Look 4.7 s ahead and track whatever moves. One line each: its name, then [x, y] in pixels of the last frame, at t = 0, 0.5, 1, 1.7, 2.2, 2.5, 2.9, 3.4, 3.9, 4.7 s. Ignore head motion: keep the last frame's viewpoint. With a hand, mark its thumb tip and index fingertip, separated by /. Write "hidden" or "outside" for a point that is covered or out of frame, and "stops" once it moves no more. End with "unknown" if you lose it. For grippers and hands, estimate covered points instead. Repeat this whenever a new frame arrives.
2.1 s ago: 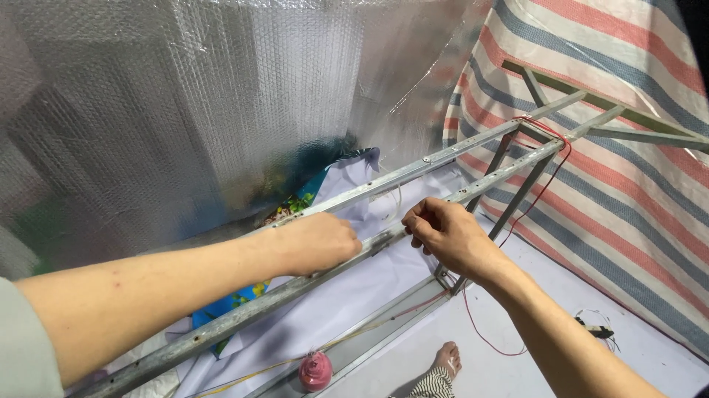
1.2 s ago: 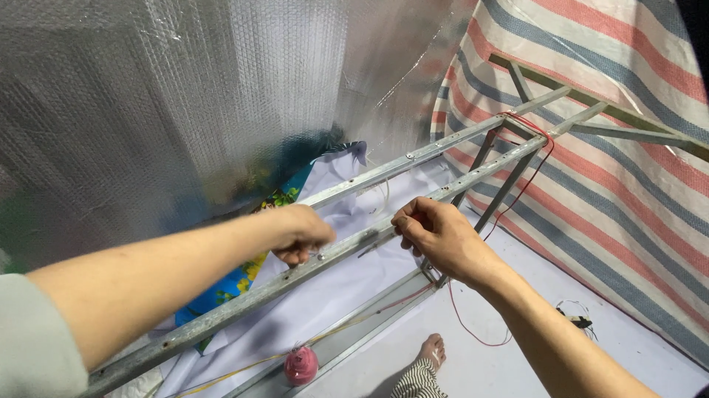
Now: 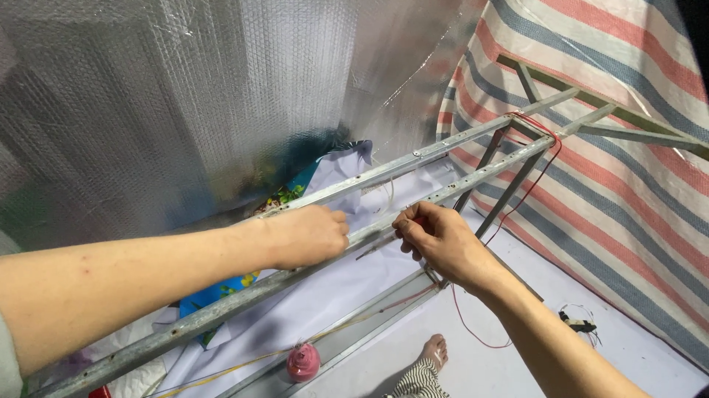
red-handled screwdriver: [397, 233] [400, 235] [399, 227] [380, 215] [370, 218] [360, 217] [345, 215] [344, 217] stops
left hand: [329, 247]/[323, 249] [342, 244]/[316, 232] [321, 241]/[319, 246] [318, 250]/[318, 249] [322, 262]/[325, 253] [331, 261]/[328, 248] [336, 256]/[327, 250] [334, 257]/[326, 241] [335, 258]/[325, 250] [333, 257]/[333, 249]
right hand: [400, 223]/[394, 230] [400, 225]/[395, 231] [391, 220]/[386, 226] [373, 210]/[369, 216] [364, 213]/[360, 218] [365, 215]/[361, 223] [340, 212]/[338, 204] [335, 210]/[346, 209] [338, 219]/[337, 215] [347, 216]/[335, 217]

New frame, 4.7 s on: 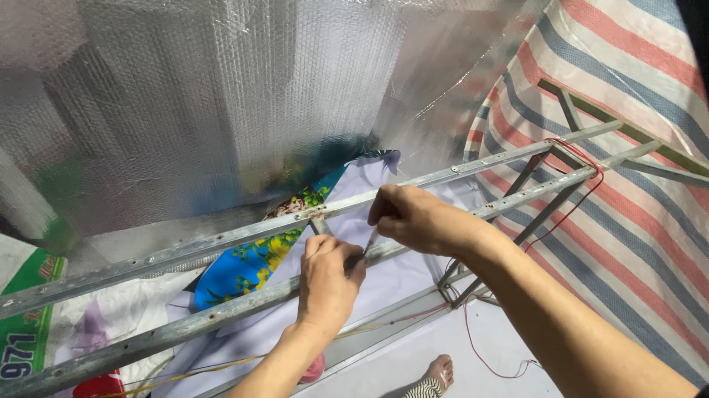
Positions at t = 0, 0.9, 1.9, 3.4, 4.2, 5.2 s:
right hand: [386, 225]/[373, 224] [388, 227]/[405, 221] [369, 206]/[390, 218] [368, 215]/[385, 212] [369, 208]/[385, 207] [360, 232]/[387, 241]

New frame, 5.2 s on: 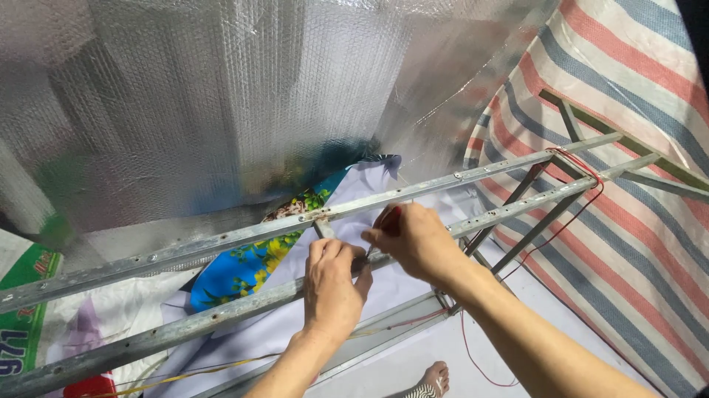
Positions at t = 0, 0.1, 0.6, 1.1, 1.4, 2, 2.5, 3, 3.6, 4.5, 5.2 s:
right hand: [365, 236]/[392, 245] [368, 244]/[379, 256] [380, 252]/[383, 263] [371, 249]/[374, 249] [372, 263]/[366, 256] [369, 249]/[377, 252] [370, 259]/[366, 255] [361, 246]/[369, 254] [367, 237]/[377, 253] [373, 253]/[375, 258] [365, 239]/[362, 240]

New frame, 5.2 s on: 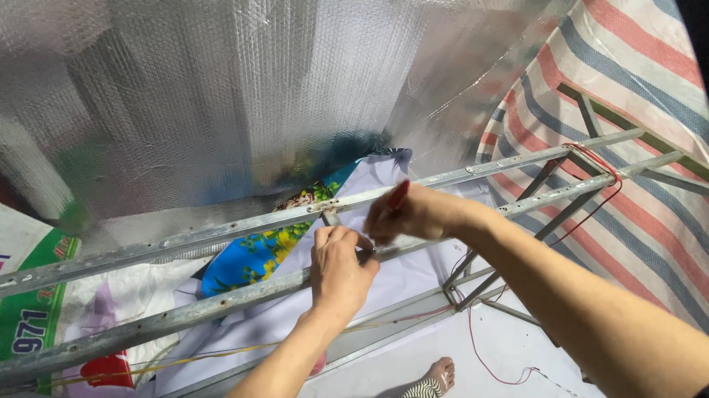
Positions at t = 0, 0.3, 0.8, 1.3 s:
red-handled screwdriver: [391, 208] [391, 209] [406, 223] [405, 224]
right hand: [371, 231]/[368, 233] [367, 231]/[373, 230] [373, 229]/[379, 245] [379, 231]/[387, 252]

